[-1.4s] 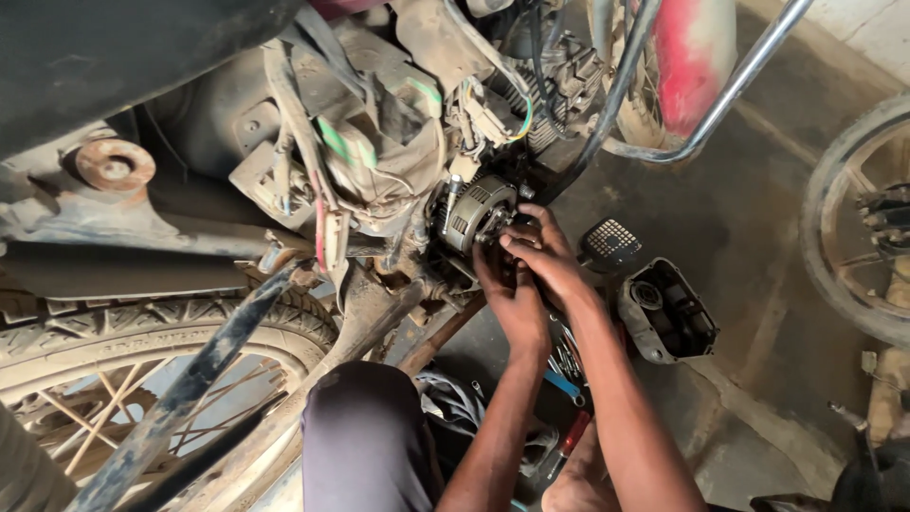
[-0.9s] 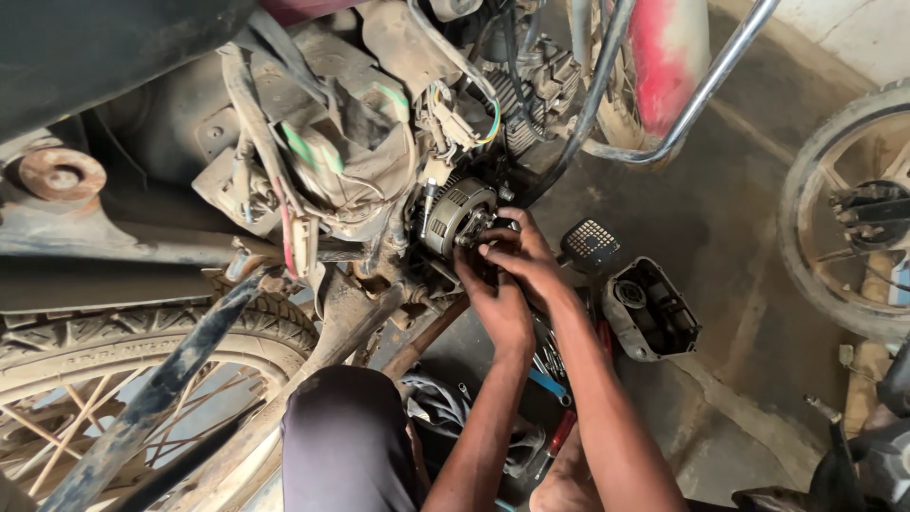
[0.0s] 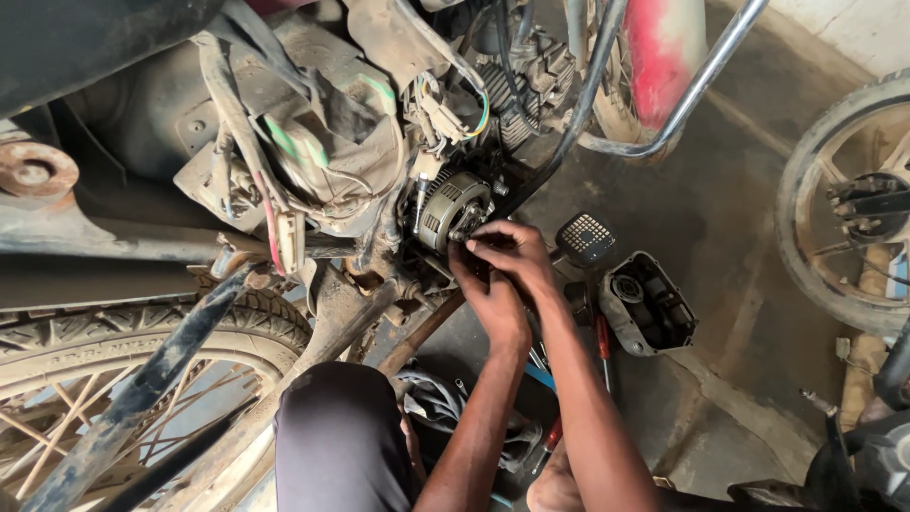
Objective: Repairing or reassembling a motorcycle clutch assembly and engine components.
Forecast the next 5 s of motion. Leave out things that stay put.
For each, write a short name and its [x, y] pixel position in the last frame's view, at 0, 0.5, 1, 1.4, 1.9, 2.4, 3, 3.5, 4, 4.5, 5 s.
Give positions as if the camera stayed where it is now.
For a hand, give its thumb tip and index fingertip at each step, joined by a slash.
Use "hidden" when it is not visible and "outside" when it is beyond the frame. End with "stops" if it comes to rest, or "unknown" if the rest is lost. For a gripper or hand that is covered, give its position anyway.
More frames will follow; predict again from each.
left hand: [496, 266]/[455, 241] [488, 271]/[453, 242] [486, 271]/[451, 243] [484, 272]/[453, 244] [484, 269]/[458, 244] [481, 267]/[458, 244] [478, 268]/[457, 245] [478, 271]/[456, 248] stops

